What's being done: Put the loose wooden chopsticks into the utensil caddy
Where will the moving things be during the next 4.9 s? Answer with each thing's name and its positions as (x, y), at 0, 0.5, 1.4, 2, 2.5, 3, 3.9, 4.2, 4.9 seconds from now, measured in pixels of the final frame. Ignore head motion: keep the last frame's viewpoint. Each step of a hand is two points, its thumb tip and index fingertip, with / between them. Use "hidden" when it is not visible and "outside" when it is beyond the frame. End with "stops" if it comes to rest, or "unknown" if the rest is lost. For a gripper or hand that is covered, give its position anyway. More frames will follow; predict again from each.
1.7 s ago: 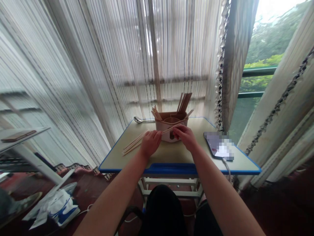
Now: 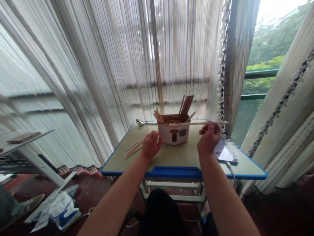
light wooden chopsticks: (209, 123) (204, 121) (197, 117) (190, 120) (189, 118) hidden hidden hidden hidden
light wooden chopsticks: hidden hidden hidden hidden hidden (142, 152) (161, 138) (162, 137) (173, 133)
left hand: (160, 138)/(160, 135) (161, 140)/(161, 138) (157, 140)/(156, 139) (154, 141)/(150, 138) (153, 142)/(149, 141) (150, 140)/(151, 140) (163, 140)/(163, 139) (163, 140)/(163, 140) (161, 140)/(160, 140)

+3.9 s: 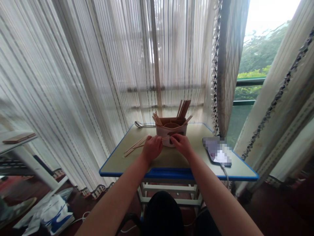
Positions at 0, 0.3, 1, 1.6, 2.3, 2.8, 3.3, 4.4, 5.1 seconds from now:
light wooden chopsticks: (159, 140) (160, 139) (171, 135) (172, 132) (174, 132) (176, 132) (209, 128) (184, 122) hidden
left hand: (161, 142)/(161, 141) (161, 142)/(161, 141) (159, 142)/(158, 142) (159, 142)/(158, 142) (163, 142)/(160, 144) (164, 143)/(161, 144) (163, 142)/(161, 141) (151, 142)/(149, 140) (151, 144)/(151, 144)
right hand: (171, 138)/(170, 139) (171, 137)/(170, 139) (185, 129)/(182, 132) (173, 133)/(172, 136) (179, 131)/(177, 132) (179, 131)/(178, 133) (205, 128)/(203, 129) (182, 123)/(185, 125) (176, 139)/(176, 143)

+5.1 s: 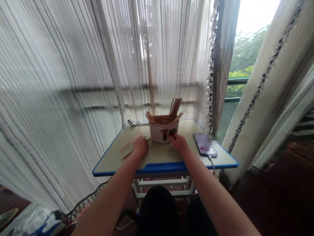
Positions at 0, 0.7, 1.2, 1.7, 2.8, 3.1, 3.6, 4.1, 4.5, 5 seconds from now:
light wooden chopsticks: (137, 148) (144, 142) (149, 145) (165, 135) (190, 119) (184, 110) (177, 118) hidden hidden hidden
light wooden chopsticks: hidden hidden hidden (129, 143) (129, 143) (129, 143) (129, 143) (129, 143) (133, 145) (136, 147)
left hand: (145, 142)/(144, 142) (149, 140)/(150, 140) (155, 144)/(156, 144) (157, 140)/(155, 141) (157, 140)/(155, 138) (156, 140)/(155, 139) (154, 142)/(154, 139) (142, 142)/(139, 140) (140, 141)/(140, 142) (143, 141)/(140, 140)
right hand: (169, 136)/(170, 140) (166, 141)/(167, 143) (163, 140)/(163, 140) (174, 131)/(172, 132) (189, 120)/(189, 121) (189, 108)/(188, 110) (175, 121)/(175, 123) (170, 136)/(171, 135) (170, 137)/(170, 138) (169, 137)/(169, 139)

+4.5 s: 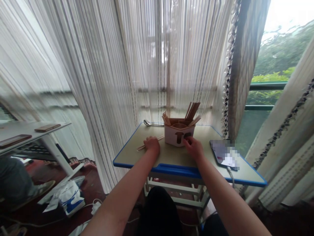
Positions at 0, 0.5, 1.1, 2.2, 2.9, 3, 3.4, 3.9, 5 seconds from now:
light wooden chopsticks: (149, 144) (151, 145) (154, 139) (169, 138) (182, 135) (185, 135) (198, 115) (193, 120) hidden
light wooden chopsticks: hidden hidden hidden (150, 145) (150, 145) (150, 145) (150, 145) (150, 145) (154, 135)
left hand: (154, 141)/(154, 142) (157, 141)/(155, 140) (154, 137)/(154, 137) (169, 140)/(169, 140) (169, 141)/(169, 142) (169, 142)/(169, 141) (159, 140)/(158, 137) (159, 141)/(157, 140) (156, 134)/(155, 135)
right hand: (184, 140)/(184, 142) (183, 140)/(183, 143) (182, 141)/(182, 143) (181, 139)/(180, 137) (190, 135)/(188, 134) (192, 135)/(190, 135) (204, 118)/(202, 119) (194, 119)/(195, 121) (178, 144)/(178, 148)

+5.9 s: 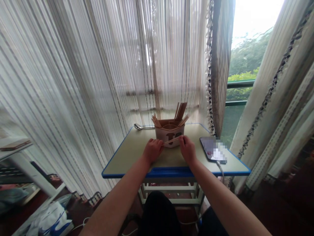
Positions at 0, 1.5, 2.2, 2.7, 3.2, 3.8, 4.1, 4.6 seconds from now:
light wooden chopsticks: (168, 142) (178, 117) (171, 123) hidden hidden hidden hidden hidden
left hand: (164, 146)/(162, 146) (160, 144)/(161, 139) (160, 142)/(158, 141) (133, 141)/(131, 140) (129, 137)/(127, 138) stops
right hand: (180, 137)/(178, 140) (182, 112)/(184, 114) (177, 116)/(179, 114) (141, 145)/(140, 141) (144, 130)/(144, 127) (142, 130)/(142, 131) stops

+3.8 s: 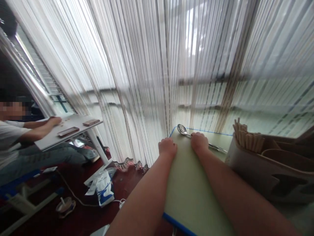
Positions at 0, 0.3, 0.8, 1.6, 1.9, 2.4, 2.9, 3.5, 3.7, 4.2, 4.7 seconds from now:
perforated steel ladle: (197, 138) (196, 139) (197, 140) (196, 141) (195, 142) (195, 141) (193, 141) (196, 140) (199, 136) (202, 159) hidden
right hand: (193, 136)/(192, 136) (193, 136)/(193, 136) (194, 136)/(193, 138) (196, 135)/(195, 136) (194, 137)/(192, 137) (193, 137)/(191, 137) (190, 138)/(192, 139) (192, 136)/(194, 137) (195, 133)/(195, 132) (201, 148)/(193, 146) unknown

